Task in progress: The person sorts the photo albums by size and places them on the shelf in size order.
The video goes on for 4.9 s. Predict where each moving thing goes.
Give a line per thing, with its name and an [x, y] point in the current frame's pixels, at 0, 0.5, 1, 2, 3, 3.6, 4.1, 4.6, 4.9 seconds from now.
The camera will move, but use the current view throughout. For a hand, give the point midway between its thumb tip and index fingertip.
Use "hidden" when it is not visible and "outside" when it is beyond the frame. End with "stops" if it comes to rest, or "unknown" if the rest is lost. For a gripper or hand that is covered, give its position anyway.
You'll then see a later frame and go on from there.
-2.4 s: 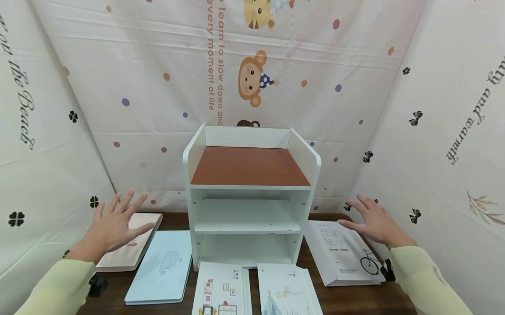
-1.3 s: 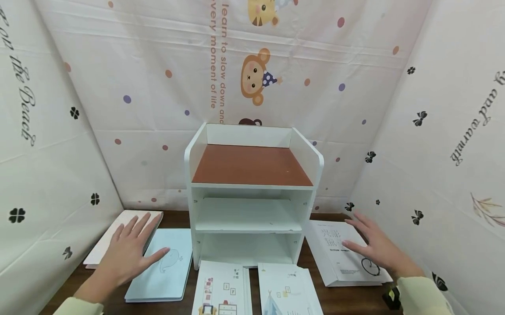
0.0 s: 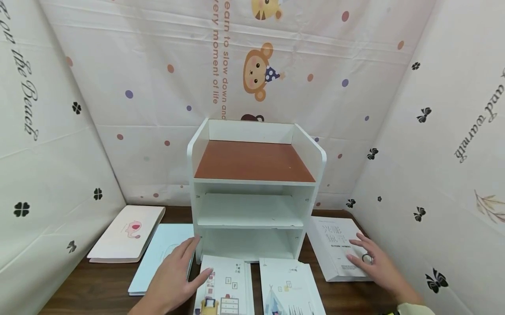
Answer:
left hand: [205, 255] [222, 265] [255, 271] [287, 269] [307, 260] [315, 263] [320, 262] [327, 262] [326, 262]
right hand: [351, 252] [351, 254] [353, 253] [359, 252] [366, 248] stops

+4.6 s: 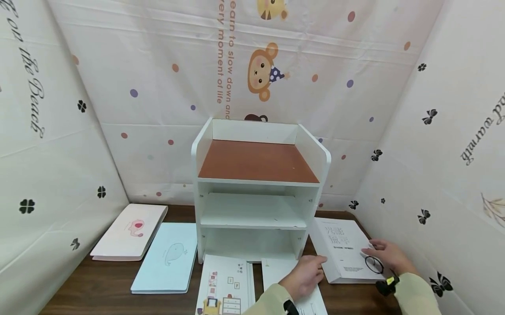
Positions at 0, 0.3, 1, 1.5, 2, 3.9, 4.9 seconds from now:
right hand: [370, 249] [371, 249] [372, 252] [371, 252] [373, 253] [381, 254] [384, 257]

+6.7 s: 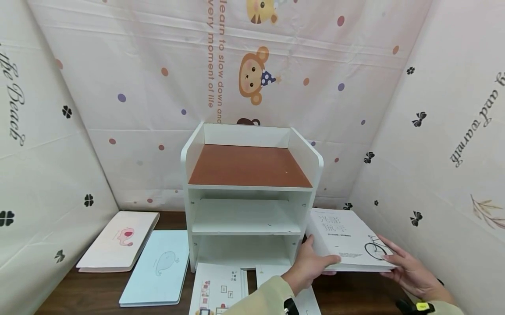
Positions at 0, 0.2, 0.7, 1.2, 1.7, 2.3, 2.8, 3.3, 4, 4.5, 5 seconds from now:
white photo album with bicycle cover: [346, 238] [348, 236] [350, 229] [354, 223] [356, 214] [359, 204] [363, 196] [365, 189] [369, 178] [369, 170] [371, 164]
left hand: [330, 249] [331, 247] [334, 239] [336, 232] [339, 222] [345, 210] [348, 202] [353, 195] [358, 184] [358, 176] [362, 170]
right hand: [386, 249] [388, 247] [391, 240] [396, 232] [399, 224] [405, 212] [410, 205] [414, 198] [419, 188] [421, 180] [426, 171]

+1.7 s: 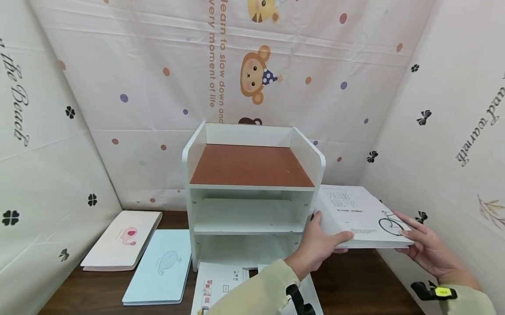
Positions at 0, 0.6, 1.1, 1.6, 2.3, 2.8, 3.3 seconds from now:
white photo album with bicycle cover: [359, 214] [362, 204] [366, 196] [368, 189] [372, 178] [372, 170] [374, 163]
left hand: [342, 222] [348, 210] [350, 202] [356, 195] [360, 184] [361, 176] [365, 169]
right hand: [403, 224] [409, 213] [414, 205] [419, 198] [423, 188] [426, 180] [431, 171]

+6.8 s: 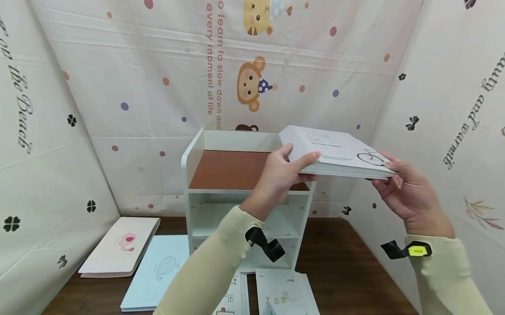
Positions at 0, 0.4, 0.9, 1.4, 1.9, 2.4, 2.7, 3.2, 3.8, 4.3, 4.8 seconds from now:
white photo album with bicycle cover: [333, 150] [324, 149] [312, 147] [300, 149] [288, 147] [281, 150] [277, 151] [269, 154] [264, 159] [260, 165] [256, 171]
left hand: [313, 147] [303, 146] [286, 145] [273, 146] [261, 145] [252, 148] [246, 150] [237, 155] [229, 163] [225, 168] [221, 175]

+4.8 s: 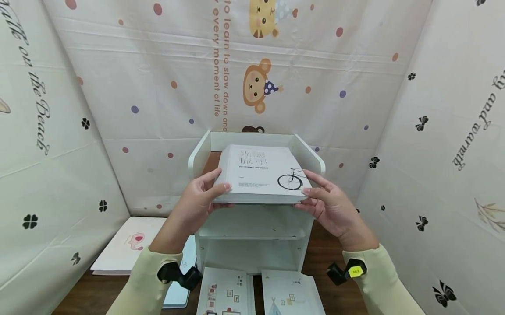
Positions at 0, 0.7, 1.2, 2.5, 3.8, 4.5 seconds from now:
left hand: [226, 176] [224, 182] [223, 185] [216, 202] [219, 192] [219, 190]
right hand: [307, 180] [302, 186] [301, 188] [295, 199] [290, 190] [289, 191]

